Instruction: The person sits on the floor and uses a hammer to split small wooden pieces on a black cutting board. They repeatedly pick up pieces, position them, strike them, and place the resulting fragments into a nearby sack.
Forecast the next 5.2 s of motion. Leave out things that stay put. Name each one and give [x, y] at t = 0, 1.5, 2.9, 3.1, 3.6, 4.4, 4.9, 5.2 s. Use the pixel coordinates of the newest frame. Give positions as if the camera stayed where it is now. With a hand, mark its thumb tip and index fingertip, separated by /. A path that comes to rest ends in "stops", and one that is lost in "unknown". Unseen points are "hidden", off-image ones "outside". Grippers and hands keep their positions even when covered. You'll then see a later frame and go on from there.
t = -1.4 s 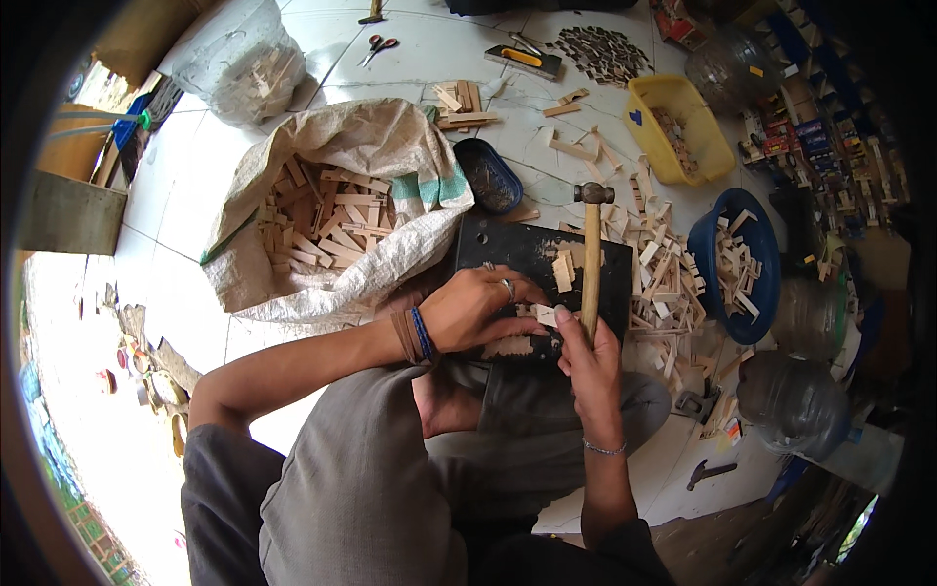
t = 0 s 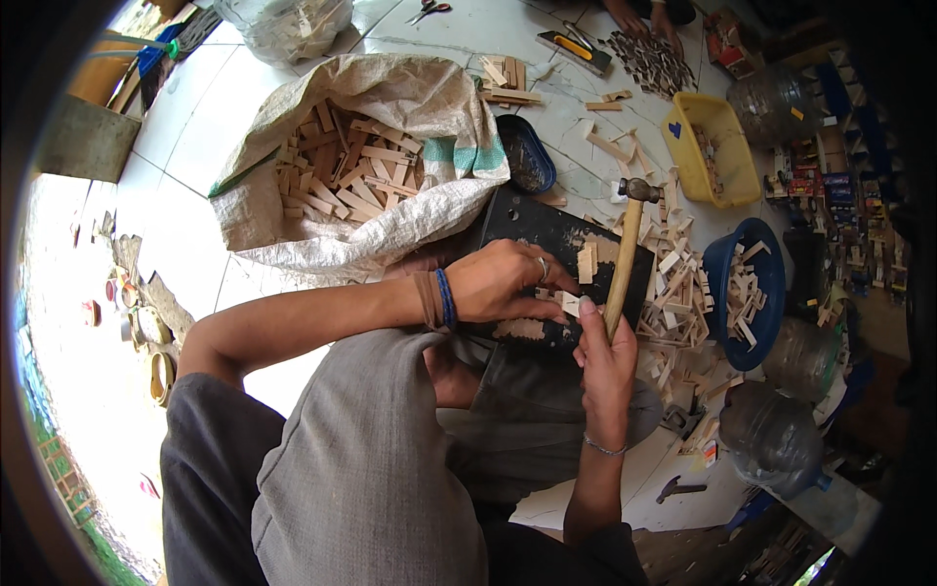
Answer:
wooden-handled ball-peen hammer: [624, 261] [639, 318] [607, 356] [633, 332] [601, 347] [603, 353] [608, 354] [616, 356]
left hand: [556, 318]/[571, 289] [560, 310]/[565, 305] [560, 308]/[568, 302] [559, 314]/[569, 291] [555, 313]/[576, 249] [557, 318]/[576, 251] [557, 314]/[579, 257] [553, 314]/[580, 260]
right hand: [588, 300]/[584, 318] [616, 373]/[646, 334] [597, 409]/[624, 369] [613, 386]/[636, 351] [603, 408]/[622, 366] [604, 413]/[626, 372] [604, 411]/[622, 371] [613, 415]/[635, 375]

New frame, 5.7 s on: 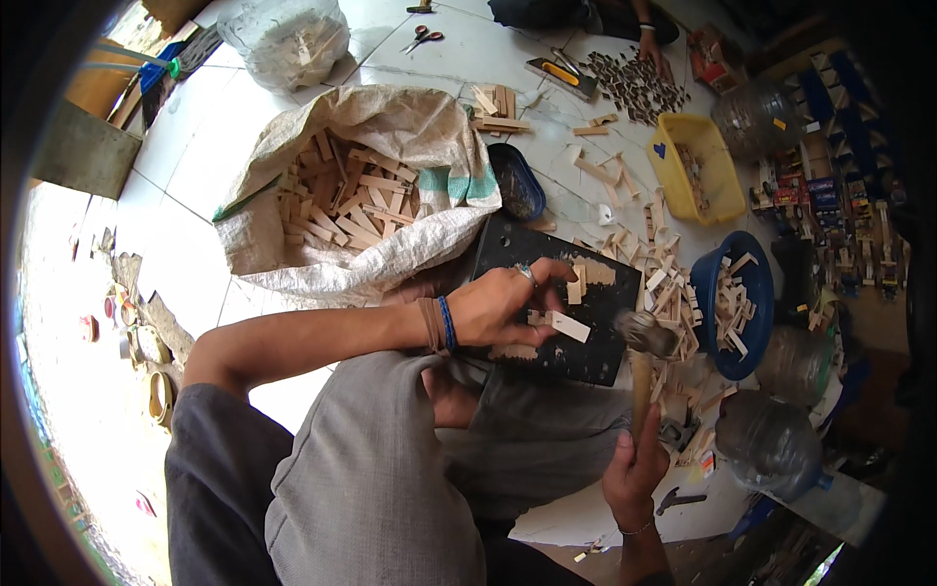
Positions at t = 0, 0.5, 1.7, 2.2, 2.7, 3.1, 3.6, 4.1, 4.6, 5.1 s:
wooden-handled ball-peen hammer: [641, 388] [632, 404] [599, 351] [617, 364] stops
wooden strip with end blocks: [561, 324] [559, 325] [523, 310] [632, 322] hidden hidden hidden hidden hidden hidden
small wooden block: [574, 292] [574, 292] [574, 292] [574, 292] [575, 287] [563, 295] [588, 300] [582, 342] [596, 312] [597, 297]
small wooden block: [581, 278] [581, 278] [581, 278] [581, 278] [581, 280] [557, 285] [588, 288] [583, 292] stops
left hand: [547, 334]/[569, 278] [547, 335]/[570, 279] [531, 308]/[538, 291] [508, 336]/[523, 311] [500, 299]/[504, 282] [533, 298]/[536, 291] [577, 277]/[591, 261] [580, 318]/[589, 294] [566, 281]/[575, 264] [556, 310]/[571, 265]
right hand: [615, 434]/[640, 399] [604, 436]/[629, 404] [587, 377]/[606, 354] [651, 334]/[662, 317] [565, 301]/[591, 285] [547, 299]/[564, 294] [564, 343]/[600, 292] [572, 351]/[590, 314] [580, 330]/[571, 313] [578, 317]/[580, 313]

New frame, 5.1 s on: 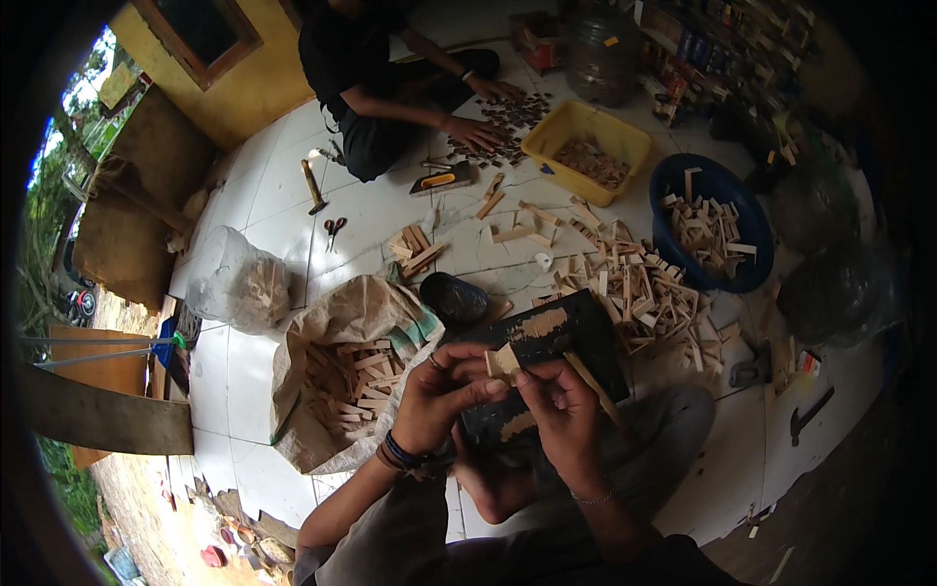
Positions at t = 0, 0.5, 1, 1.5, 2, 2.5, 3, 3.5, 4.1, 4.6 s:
small wooden block: [507, 362] [483, 368] [495, 374] [514, 379] [499, 380] [509, 397] [519, 386] [555, 372] [530, 375] [523, 390]
small wooden block: [495, 365] [479, 365] [492, 369] [511, 374] [492, 370] [505, 394] hidden hidden hidden [549, 382]
thin wooden strip: hidden hidden hidden hidden hidden hidden hidden hidden [444, 359] [511, 392]
left hand: [491, 388]/[488, 348] [481, 386]/[473, 341] [492, 393]/[485, 349] [505, 394]/[497, 343] [484, 385]/[464, 337] [498, 416]/[495, 356] [511, 393]/[511, 350] [398, 385]/[405, 368] [444, 378]/[436, 350] [509, 405]/[510, 381]
right hand: [516, 381]/[520, 375] [492, 415]/[497, 386] [496, 414]/[498, 352] [501, 424]/[511, 357] [502, 422]/[514, 377] [512, 419]/[499, 402] [532, 402]/[538, 385] [571, 379]/[571, 364] [542, 382]/[537, 360] [534, 384]/[529, 376]

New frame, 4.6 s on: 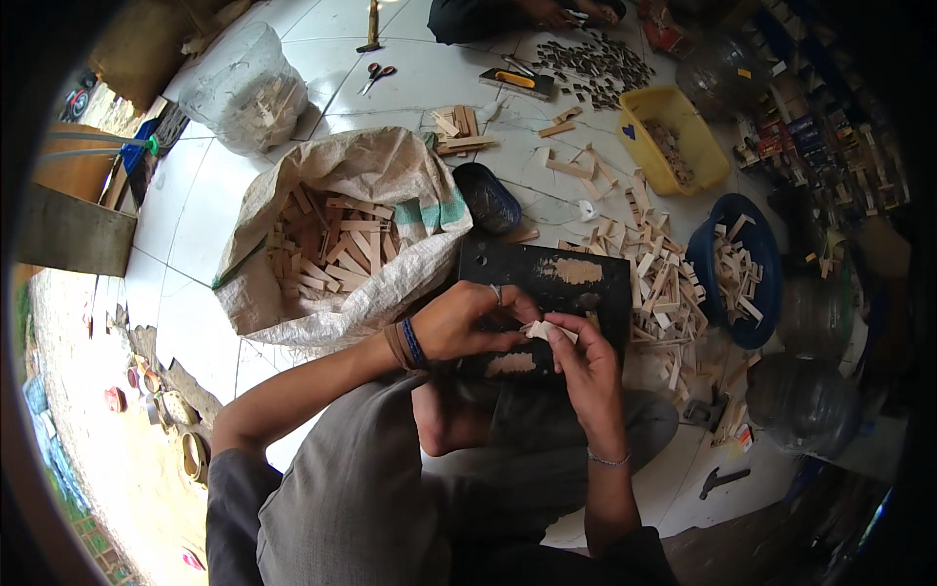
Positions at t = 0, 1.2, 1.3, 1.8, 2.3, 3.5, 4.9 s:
small wooden block: [545, 333] [541, 342] [541, 341] [544, 342] [539, 345] [530, 341] [536, 350]
left hand: [520, 342]/[530, 316] [521, 349]/[530, 324] [522, 349]/[531, 323] [527, 352]/[536, 321] [501, 203]/[505, 191] [493, 196]/[489, 191] [527, 336]/[533, 330]
right hand: [552, 330]/[546, 318] [555, 331]/[544, 345] stops

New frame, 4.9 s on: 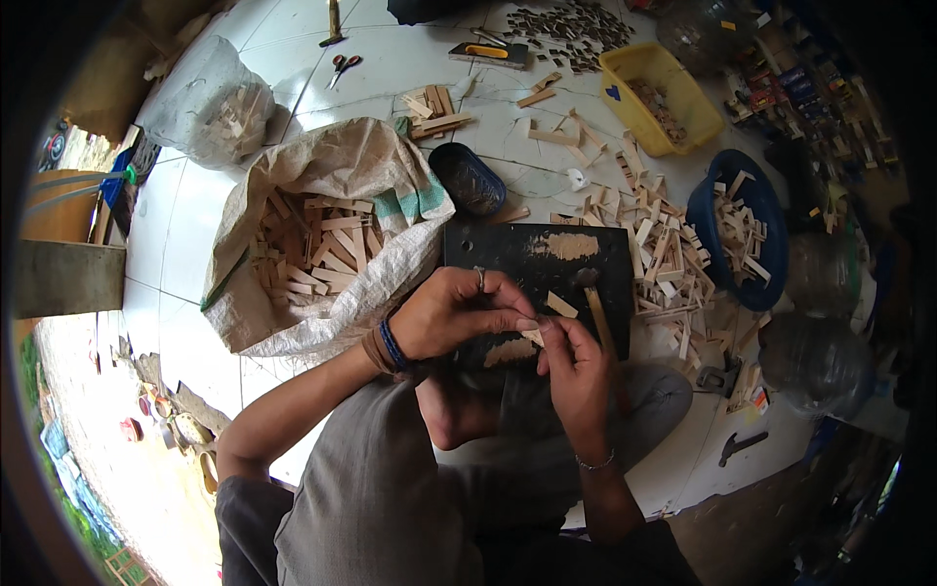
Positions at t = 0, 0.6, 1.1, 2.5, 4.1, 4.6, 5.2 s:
wooden-handled ball-peen hammer: [602, 325] [602, 325] [602, 325] [604, 333] [618, 370] [573, 281] [576, 272]
left hand: [521, 324]/[527, 316] [516, 322]/[530, 312] [522, 320]/[525, 300] [517, 326]/[522, 312] [517, 329]/[514, 305] [525, 334]/[528, 304] [537, 347]/[550, 318]
right hand: [546, 322]/[536, 325] [547, 321]/[538, 323] [547, 319]/[537, 321] [618, 364]/[636, 350] [617, 419]/[628, 379] [557, 334]/[557, 340] [562, 326]/[562, 343]

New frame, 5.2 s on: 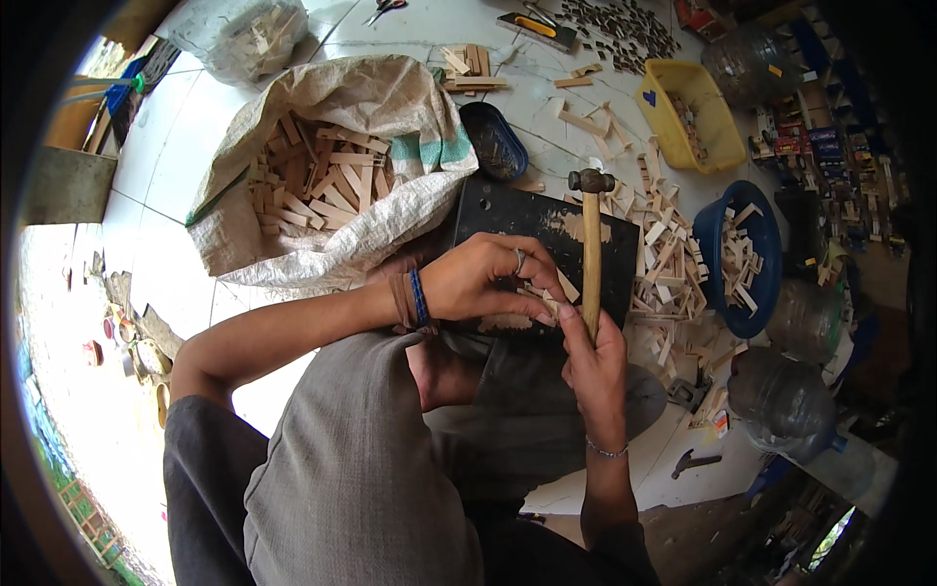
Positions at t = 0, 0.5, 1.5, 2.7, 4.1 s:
wooden-handled ball-peen hammer: [591, 253] [586, 252] [593, 356] [599, 259] [607, 259]
right hand: [566, 305]/[561, 322] [565, 303]/[558, 324] [598, 402]/[616, 361] [571, 307]/[567, 321] [579, 308]/[569, 320]

